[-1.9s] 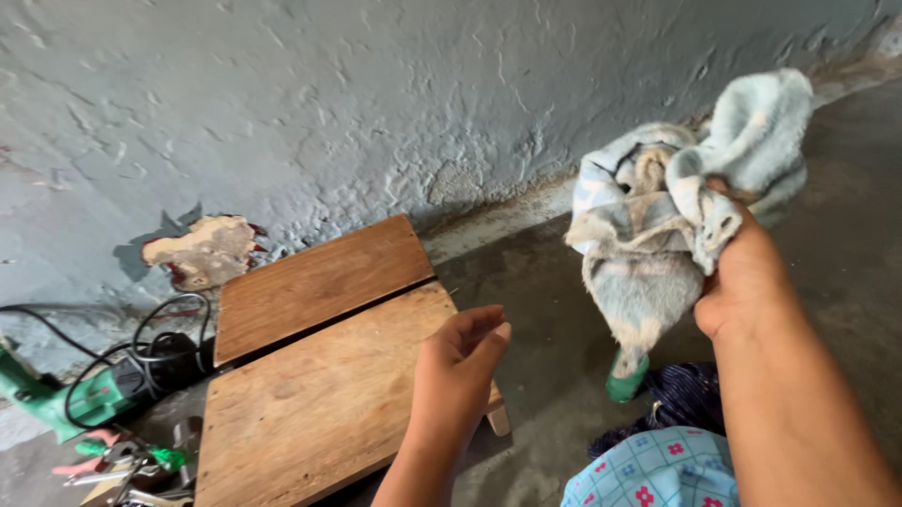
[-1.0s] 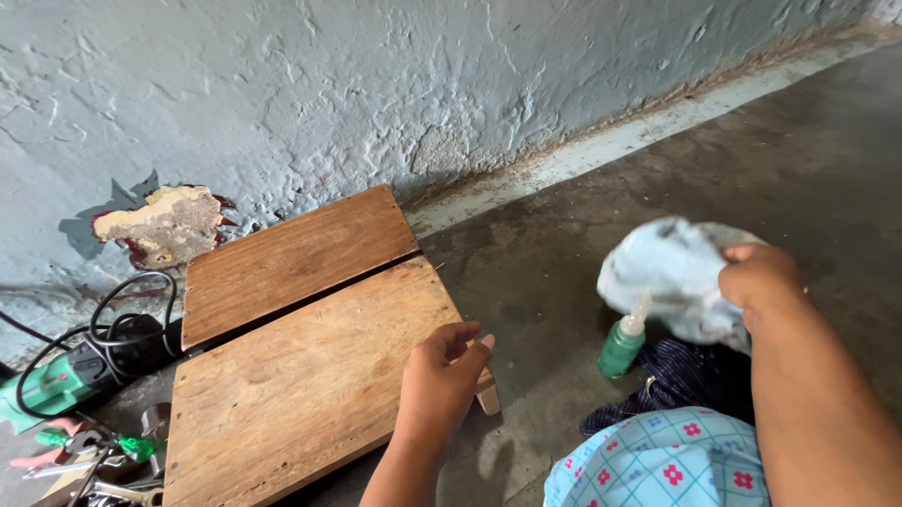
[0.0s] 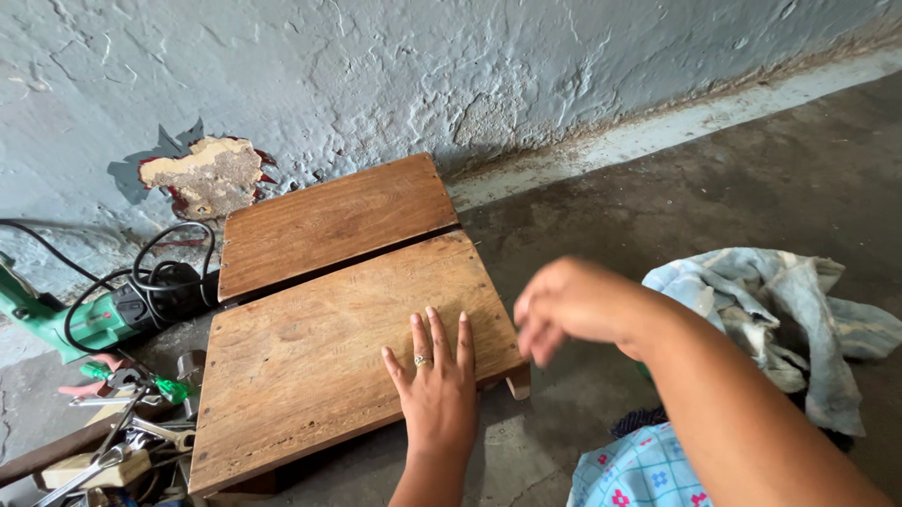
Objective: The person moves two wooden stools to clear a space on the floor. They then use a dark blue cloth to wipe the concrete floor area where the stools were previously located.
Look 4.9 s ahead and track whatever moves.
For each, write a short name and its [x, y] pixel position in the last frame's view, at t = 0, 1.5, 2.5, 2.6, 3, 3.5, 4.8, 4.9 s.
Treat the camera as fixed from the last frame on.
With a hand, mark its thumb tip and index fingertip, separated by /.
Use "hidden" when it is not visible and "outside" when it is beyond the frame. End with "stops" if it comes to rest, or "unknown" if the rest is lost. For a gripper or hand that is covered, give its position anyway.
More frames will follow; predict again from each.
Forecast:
light wooden stool: [345, 355] [358, 309] [717, 176] [725, 176] [747, 181] [748, 197] [724, 236] [724, 239]
left hand: [454, 367]/[463, 305] [341, 412]/[320, 323] [609, 240]/[635, 178] [611, 234]/[645, 175] [630, 222]/[664, 180] [625, 244]/[638, 195] [624, 278]/[643, 239] [626, 279]/[642, 241]
right hand: [527, 308]/[519, 321] [434, 301]/[435, 287] [831, 183]/[845, 170] [835, 186]/[841, 176] [834, 197]/[844, 192] [842, 227]/[850, 228] [771, 193]/[747, 231] [740, 195]/[706, 232]

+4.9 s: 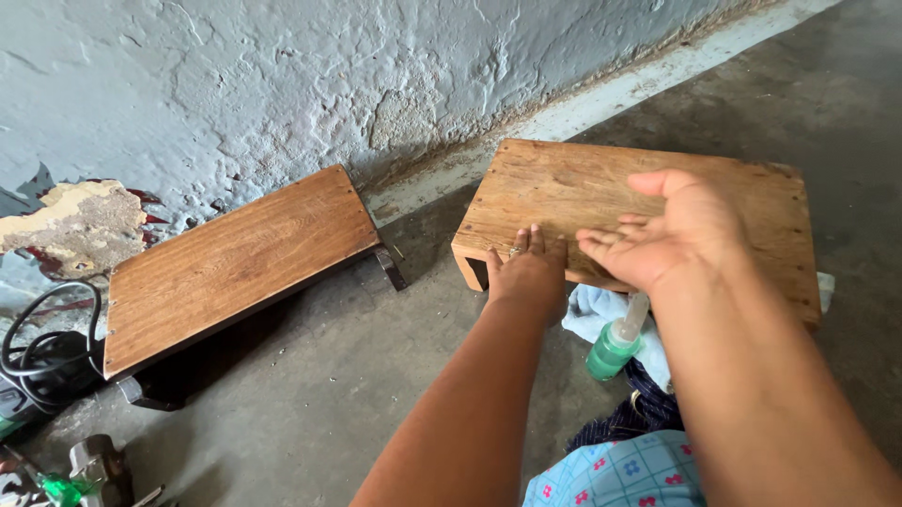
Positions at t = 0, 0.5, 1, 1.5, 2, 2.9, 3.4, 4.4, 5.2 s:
dark-legged wooden stool: [242, 270] [242, 270] [242, 270] [242, 270] [242, 275] [412, 144] [607, 114] [636, 134] [631, 140]
left hand: [549, 281]/[558, 234] [543, 294]/[539, 257] [458, 277]/[437, 241] [334, 234]/[350, 252] [339, 242]/[340, 249] [376, 167]/[387, 171] [533, 131]/[542, 136] [608, 145]/[618, 163] [615, 175]/[628, 209]
right hand: [637, 174]/[616, 216] [521, 207]/[522, 201] [461, 248]/[464, 227] [449, 252]/[446, 244] [443, 251]/[438, 246] [546, 138]/[470, 158] [744, 126]/[652, 107] [754, 159]/[724, 165] [738, 160]/[732, 167]

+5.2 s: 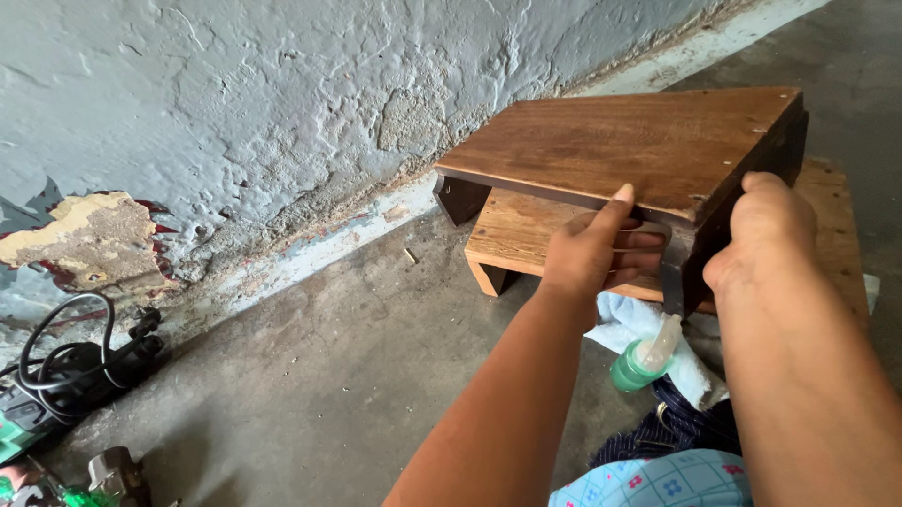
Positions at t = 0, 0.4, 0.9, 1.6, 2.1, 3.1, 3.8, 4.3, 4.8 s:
dark blue striped cloth: [676, 430] [676, 430] [676, 430] [676, 430] outside [569, 286] [520, 352] [566, 295] [596, 217]
green spray bottle: [644, 361] [644, 361] [644, 361] [644, 361] [644, 361] [644, 361] [596, 440] [565, 372] [598, 373]
left hand: [626, 191]/[638, 223] [658, 222]/[656, 240] [681, 303]/[660, 315] [726, 259]/[715, 264] [722, 258]/[716, 267] [528, 296]/[543, 286] [583, 447]/[569, 405] [564, 358]/[548, 321] [699, 340]/[675, 298]
right hand: [752, 174]/[744, 180] [738, 164]/[722, 162] [733, 286]/[707, 292] [695, 389]/[708, 394] [901, 339]/outside [594, 240]/[563, 212] [531, 301]/[501, 293] [583, 233]/[553, 205] [638, 196]/[608, 146]

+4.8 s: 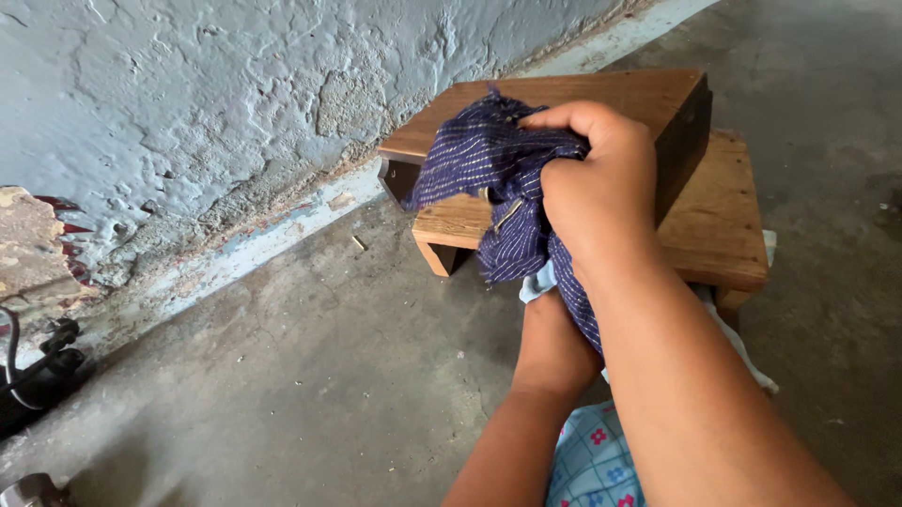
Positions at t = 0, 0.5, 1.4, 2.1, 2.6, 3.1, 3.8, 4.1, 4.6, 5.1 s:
dark blue striped cloth: [507, 190] [482, 221] [469, 330] [455, 303] [386, 287] [446, 285] [506, 349] [440, 373] [325, 321] [370, 325]
green spray bottle: [528, 352] [557, 350] stops
left hand: [621, 311]/[598, 273] [524, 295]/[512, 253] [480, 317]/[450, 284] [476, 348]/[478, 310] [392, 327]/[404, 287] [455, 319]/[464, 285] [511, 399]/[521, 346] [447, 426]/[454, 373] [344, 358]/[316, 322] [381, 372]/[370, 328]
right hand: [556, 173]/[524, 124] [497, 162]/[514, 161] [446, 249]/[445, 219] [447, 237]/[445, 214] [438, 228]/[445, 205] [440, 230]/[443, 212] [425, 240]/[428, 222] [428, 248]/[429, 232] [410, 256]/[413, 243] [403, 296]/[407, 289]

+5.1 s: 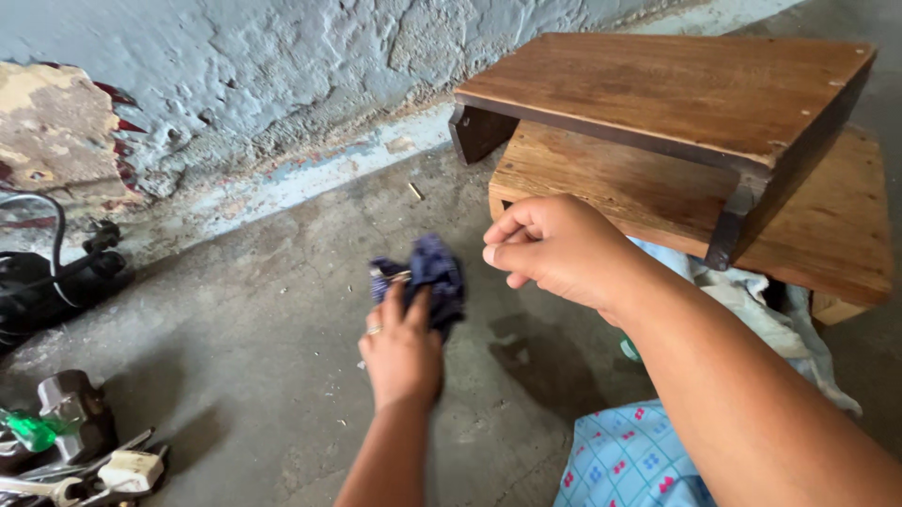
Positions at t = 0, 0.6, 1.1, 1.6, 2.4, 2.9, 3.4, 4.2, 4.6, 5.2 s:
dark blue striped cloth: [426, 282] [444, 247] [470, 285] [451, 249] [482, 168] [356, 229] [447, 161] [336, 253] [440, 141] [279, 236]
left hand: [427, 334]/[421, 286] [445, 286]/[427, 245] [380, 288]/[378, 278] [288, 305]/[270, 285] [282, 309]/[259, 288] [282, 310]/[261, 287] [280, 308]/[261, 285] [278, 311]/[261, 287] [286, 310]/[266, 285] [287, 309]/[267, 288]
right hand: [488, 254]/[488, 247] [480, 271]/[477, 270] [451, 313]/[458, 266] [432, 296]/[455, 256] [470, 191]/[478, 164] [360, 267]/[346, 242] [430, 161]/[437, 125] [333, 263]/[336, 212] [416, 151]/[440, 125] [288, 257]/[267, 225]

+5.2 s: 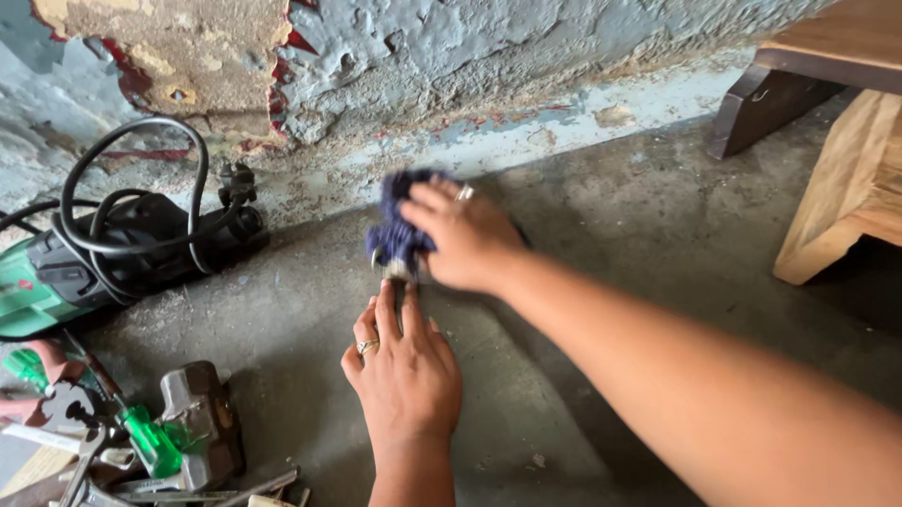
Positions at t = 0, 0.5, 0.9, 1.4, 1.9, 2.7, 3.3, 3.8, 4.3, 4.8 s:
dark blue striped cloth: [419, 223] [518, 143] [353, 214] [383, 339] [347, 200] [432, 275] [451, 366] [621, 226] [481, 429] [546, 340]
left hand: [431, 330]/[406, 295] [432, 330]/[403, 291] [419, 327]/[395, 293] [349, 401]/[307, 362] [350, 387]/[290, 335] [350, 376]/[307, 337] [345, 381]/[318, 340] stops
right hand: [426, 252]/[406, 205] [478, 167]/[512, 126] [341, 256]/[331, 219] [398, 374]/[376, 344] [297, 246]/[326, 195] [435, 293]/[402, 257] [458, 408]/[411, 372] [582, 217]/[581, 203] [485, 439]/[479, 394] [540, 274]/[519, 249]

